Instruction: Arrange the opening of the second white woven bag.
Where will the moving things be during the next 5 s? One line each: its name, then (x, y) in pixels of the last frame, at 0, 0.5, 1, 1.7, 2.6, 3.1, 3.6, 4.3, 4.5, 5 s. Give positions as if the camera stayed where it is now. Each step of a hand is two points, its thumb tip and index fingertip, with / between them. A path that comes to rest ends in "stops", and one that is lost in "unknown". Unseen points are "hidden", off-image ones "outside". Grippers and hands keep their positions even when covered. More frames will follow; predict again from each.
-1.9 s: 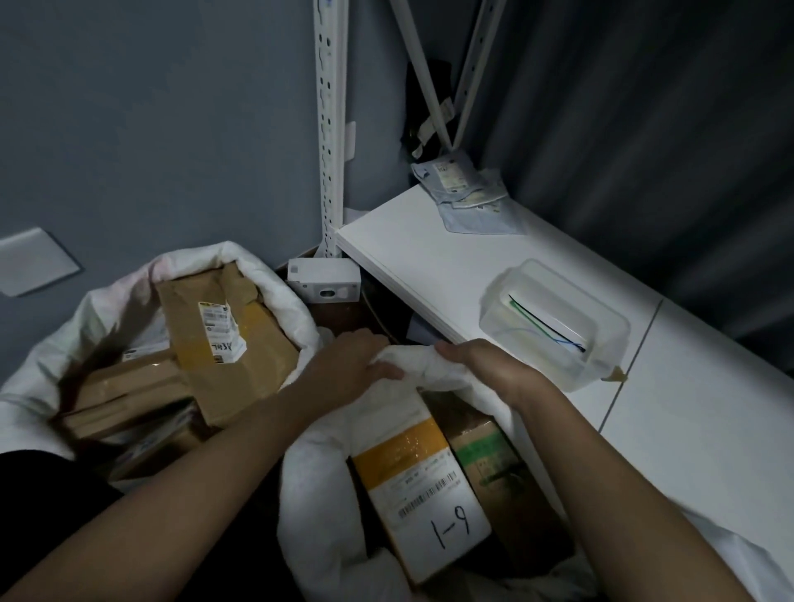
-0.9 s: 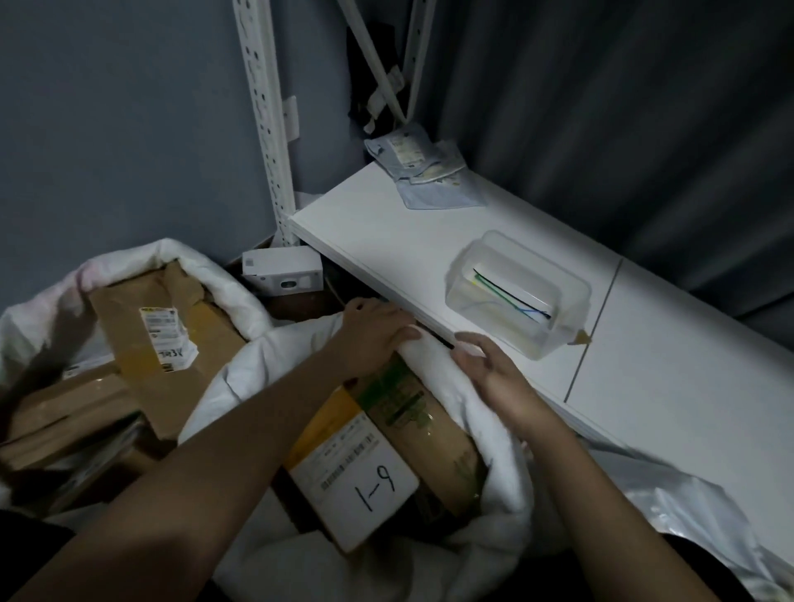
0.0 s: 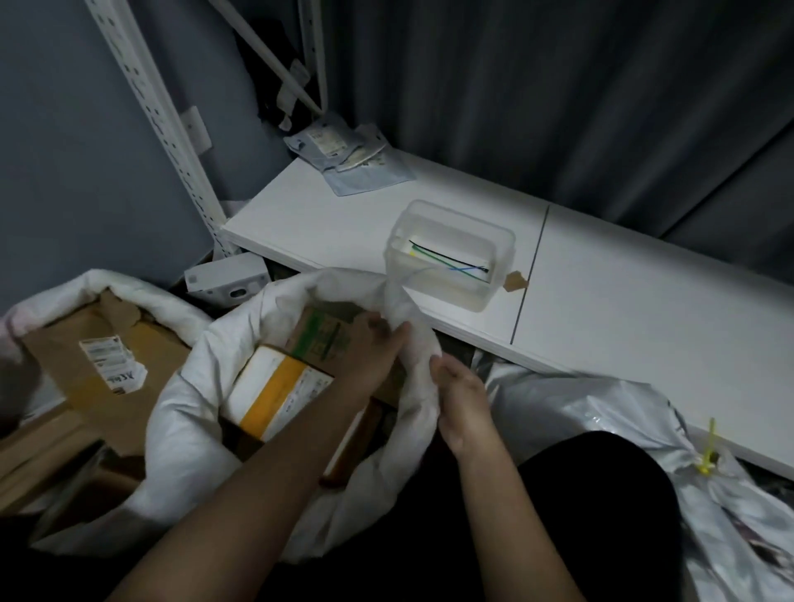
white woven bag with rolled rim: (292, 403) (297, 412) (325, 423) (325, 423) (337, 412) (357, 413) (364, 420) (362, 447) (358, 454) (348, 448)
left hand: (410, 323)/(394, 320) (419, 336)/(425, 340) (217, 426)/(182, 408) (155, 418)/(162, 415) (220, 437)/(201, 432) (212, 436)/(218, 435) (222, 433)/(237, 409) (230, 371)/(242, 377) (270, 365)/(264, 351) (236, 344)/(243, 367)
right hand: (428, 361)/(419, 355) (434, 374)/(433, 357) (426, 389)/(436, 385) (364, 447)/(374, 378) (266, 505)/(259, 487) (253, 484)/(258, 476) (282, 399)/(242, 358) (289, 344)/(317, 355) (276, 338)/(296, 349) (357, 307)/(369, 327)

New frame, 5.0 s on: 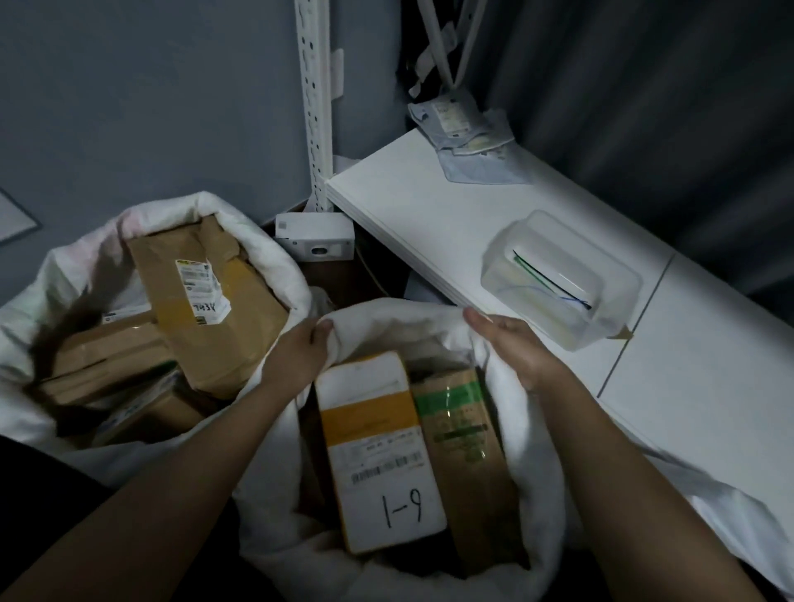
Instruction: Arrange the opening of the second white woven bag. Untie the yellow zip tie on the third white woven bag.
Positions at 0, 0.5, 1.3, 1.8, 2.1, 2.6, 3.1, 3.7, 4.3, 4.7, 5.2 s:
white woven bag with rolled rim: (403, 453) (410, 438) (411, 420) (412, 429) stops
white woven bag with red print: (713, 521) (713, 521) (713, 521) (713, 521) (713, 521) outside outside outside outside outside outside
left hand: (329, 314)/(325, 337) (300, 395)/(269, 383) unknown
right hand: (466, 316)/(469, 339) (518, 424)/(552, 412) (499, 468)/(553, 432) outside outside outside outside outside outside outside outside

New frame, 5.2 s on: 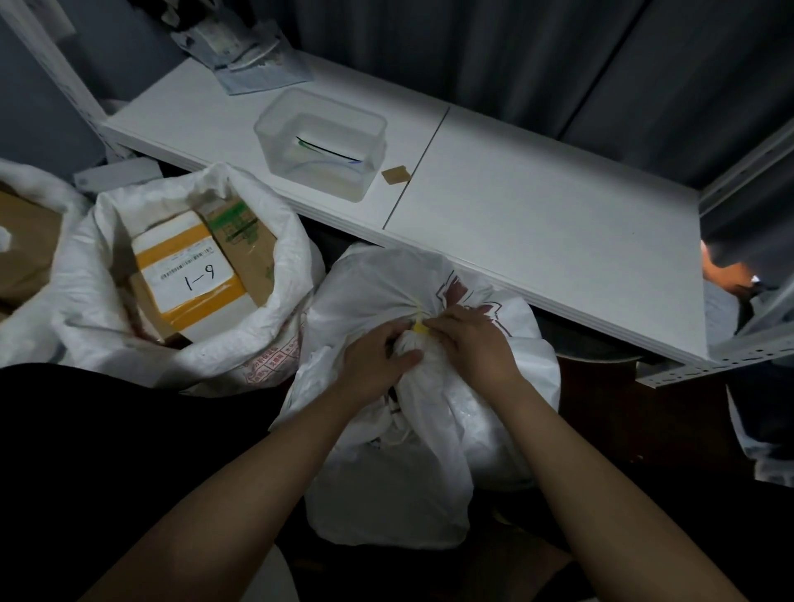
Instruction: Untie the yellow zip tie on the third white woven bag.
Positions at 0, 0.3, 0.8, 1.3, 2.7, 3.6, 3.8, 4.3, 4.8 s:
yellow zip tie: (419, 326) (418, 327) (415, 325) (420, 320) (404, 337) (412, 336) (415, 328) (425, 331) (413, 325)
left hand: (422, 354)/(413, 327) (421, 350)/(415, 330) (422, 350)/(414, 330) (421, 308)/(410, 327) (409, 358)/(406, 344) (409, 347)/(409, 347) (415, 339)/(416, 336) (413, 340)/(415, 331) (408, 336)/(409, 330)
right hand: (437, 334)/(426, 326) (433, 325)/(425, 322) (427, 330)/(423, 328) (438, 345)/(419, 337) (416, 348)/(413, 344) (418, 348)/(414, 345) (419, 349)/(417, 352) (418, 345)/(419, 350) (411, 341)/(414, 348)

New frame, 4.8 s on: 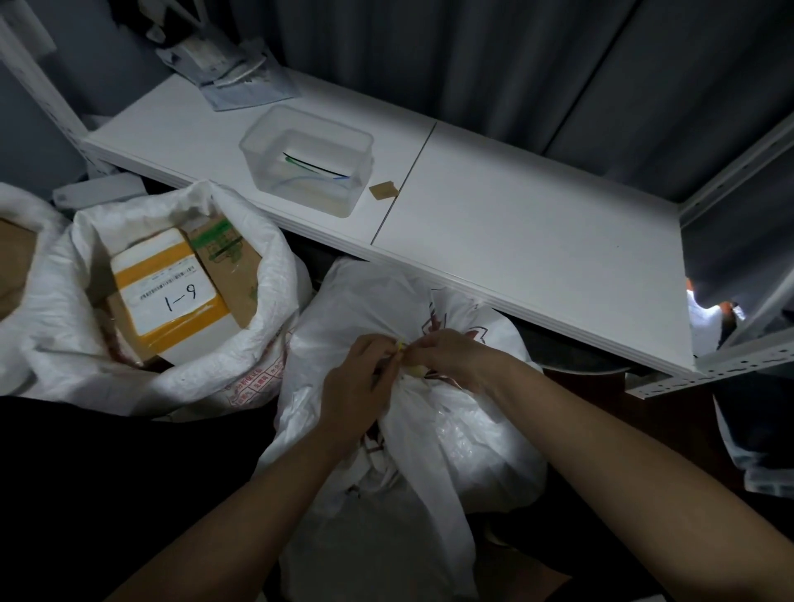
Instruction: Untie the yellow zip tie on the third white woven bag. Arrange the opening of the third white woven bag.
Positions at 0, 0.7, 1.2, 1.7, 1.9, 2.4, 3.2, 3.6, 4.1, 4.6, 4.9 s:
white woven bag with red print: (403, 425) (406, 427) (408, 428) (407, 425) (407, 425) (411, 432) (411, 432) (411, 432) (405, 445) (369, 455) (365, 448)
yellow zip tie: (401, 346) (401, 344) (407, 351) (409, 346) (409, 344) (461, 225) (300, 123) (299, 169) stops
left hand: (397, 356)/(398, 350) (399, 349)/(397, 350) (403, 353)/(407, 343) (395, 355)/(390, 353) (394, 346)/(385, 349) (369, 276)/(359, 277) (243, 160)/(248, 169) (298, 197)/(300, 199) (415, 407)/(397, 365) (350, 534)/(277, 402) (164, 385)/(189, 341)
right hand: (400, 360)/(403, 367) (400, 359)/(406, 359) (402, 360)/(406, 361) (411, 353)/(408, 351) (411, 352)/(409, 350) (503, 221)/(501, 212) (315, 139)/(310, 125) (340, 231)/(337, 214) (432, 455)/(432, 416) (357, 435)/(309, 444) (312, 367)/(300, 337)

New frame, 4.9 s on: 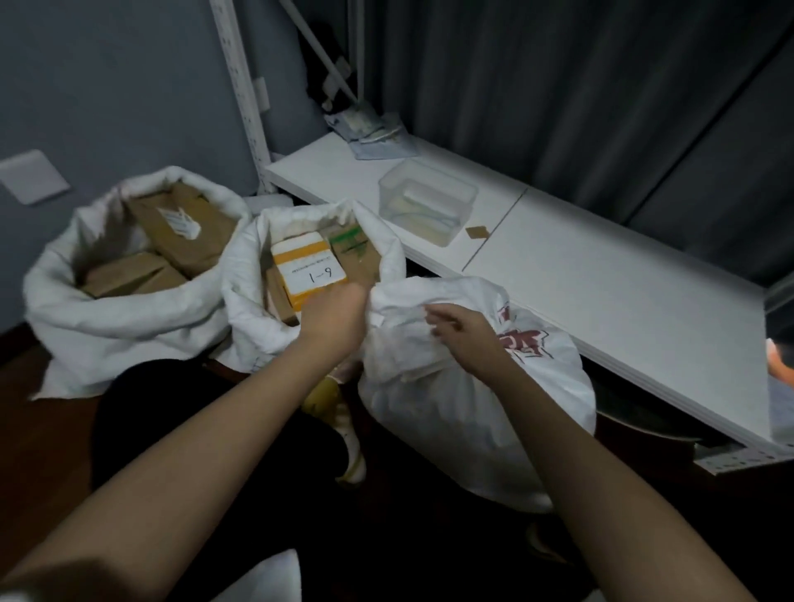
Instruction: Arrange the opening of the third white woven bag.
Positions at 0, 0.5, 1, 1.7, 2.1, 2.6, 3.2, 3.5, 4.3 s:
white woven bag with red print: (465, 385) (444, 326) (465, 330) (479, 357) (458, 369) (468, 373) (502, 390) (518, 375) (526, 347)
left hand: (351, 304)/(367, 283) (434, 266)/(418, 238) (434, 283)/(430, 244) (452, 324)/(454, 282) (395, 328)/(449, 302) (478, 234)/(458, 238) (566, 267)/(530, 207) (508, 229)/(494, 234) (477, 23)/(437, 72)
right hand: (436, 321)/(429, 302) (448, 255)/(458, 251) (443, 331)/(441, 315) (557, 261)/(538, 272) (514, 369)/(507, 367) (515, 371)/(556, 332) (581, 187)/(551, 176) (567, 198)/(595, 152) (557, 215)/(589, 220)

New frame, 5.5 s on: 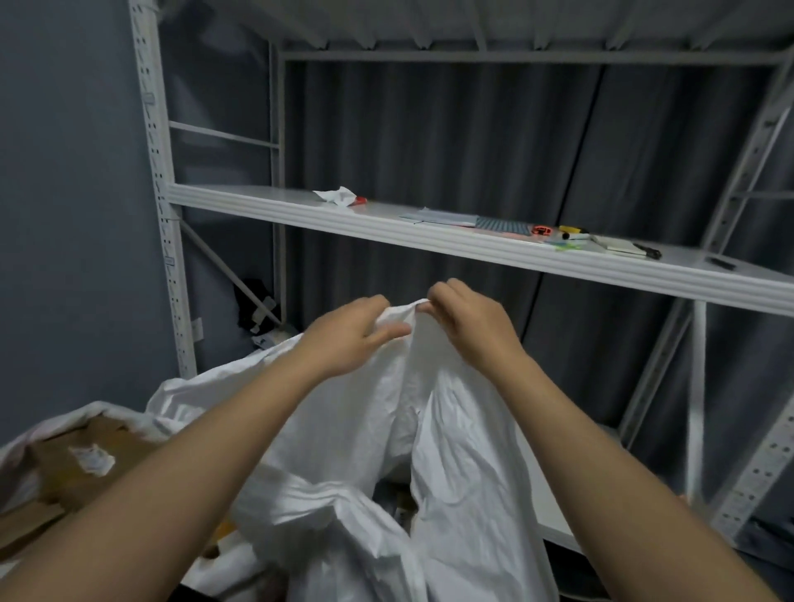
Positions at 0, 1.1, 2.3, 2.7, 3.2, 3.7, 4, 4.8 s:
white woven bag with red print: (391, 465) (411, 418) (396, 477) (392, 472) (358, 461) (347, 449) (375, 428) (416, 400)
left hand: (404, 318)/(377, 326) (400, 283)/(359, 292) (439, 319)/(420, 341) (430, 312)/(417, 332) (428, 299)/(384, 315) (339, 316)/(329, 316) (378, 304)/(359, 297) (426, 281)/(409, 285)
right hand: (419, 304)/(436, 308) (484, 260)/(500, 284) (453, 305)/(442, 340) (462, 327)/(454, 336) (416, 305)/(419, 276) (416, 309)/(419, 303) (446, 295)/(456, 289) (497, 276)/(508, 281)

